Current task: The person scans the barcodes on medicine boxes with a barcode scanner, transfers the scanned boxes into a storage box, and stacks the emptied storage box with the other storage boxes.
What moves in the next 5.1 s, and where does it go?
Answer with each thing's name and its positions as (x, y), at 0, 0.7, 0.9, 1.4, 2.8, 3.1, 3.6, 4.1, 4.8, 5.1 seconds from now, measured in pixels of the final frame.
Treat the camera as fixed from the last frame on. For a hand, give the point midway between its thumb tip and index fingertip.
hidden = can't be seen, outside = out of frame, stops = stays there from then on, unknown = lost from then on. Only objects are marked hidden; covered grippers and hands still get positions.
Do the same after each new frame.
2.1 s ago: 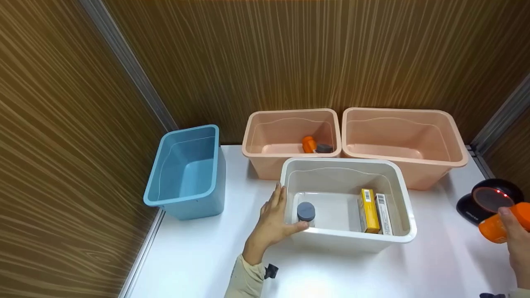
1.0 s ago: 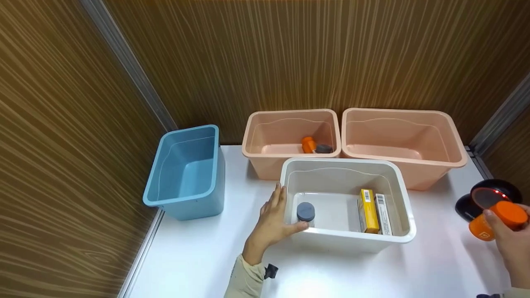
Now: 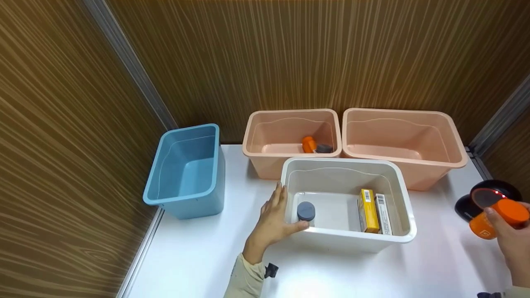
orange medicine bottle: (499, 219) (506, 224) (507, 221) (505, 214) (502, 210) (505, 212) (502, 219) (502, 219) (487, 193) (462, 172)
right hand: (508, 203) (512, 198) (520, 195) (525, 193) (523, 195) (523, 197) (515, 203) (516, 204) (501, 175) (472, 155)

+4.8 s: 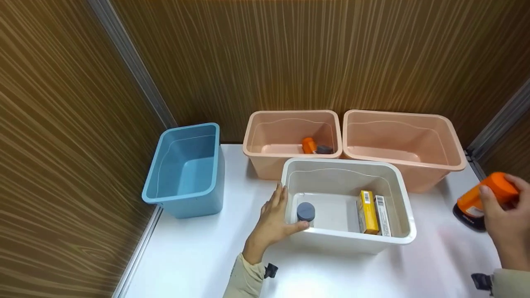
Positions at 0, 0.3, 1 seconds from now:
orange medicine bottle: (486, 195) (462, 174) hidden
right hand: (500, 178) (472, 158) unknown

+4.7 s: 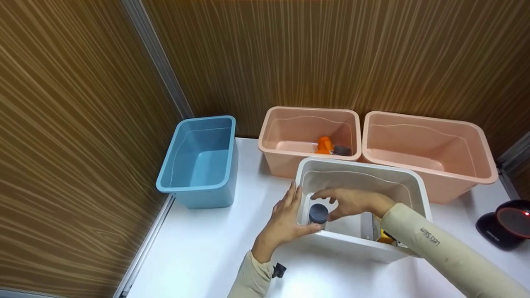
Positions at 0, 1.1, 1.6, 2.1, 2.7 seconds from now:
gray-capped bottle with yellow and white label: (318, 216) (316, 215) (320, 199) (337, 181) hidden
right hand: (323, 208) (314, 208) (321, 192) (343, 172) unknown

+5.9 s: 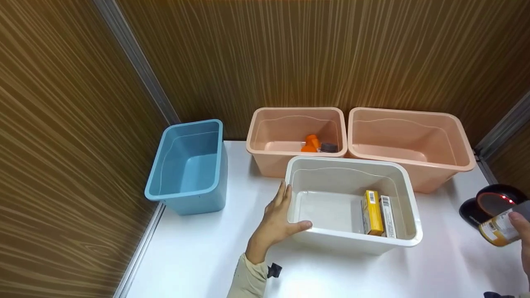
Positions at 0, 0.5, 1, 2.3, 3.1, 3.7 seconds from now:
gray-capped bottle with yellow and white label: (509, 225) (519, 230) (517, 221) (507, 222) (488, 181) (384, 145)
right hand: (529, 205) outside outside (528, 209) (499, 165) (389, 133)

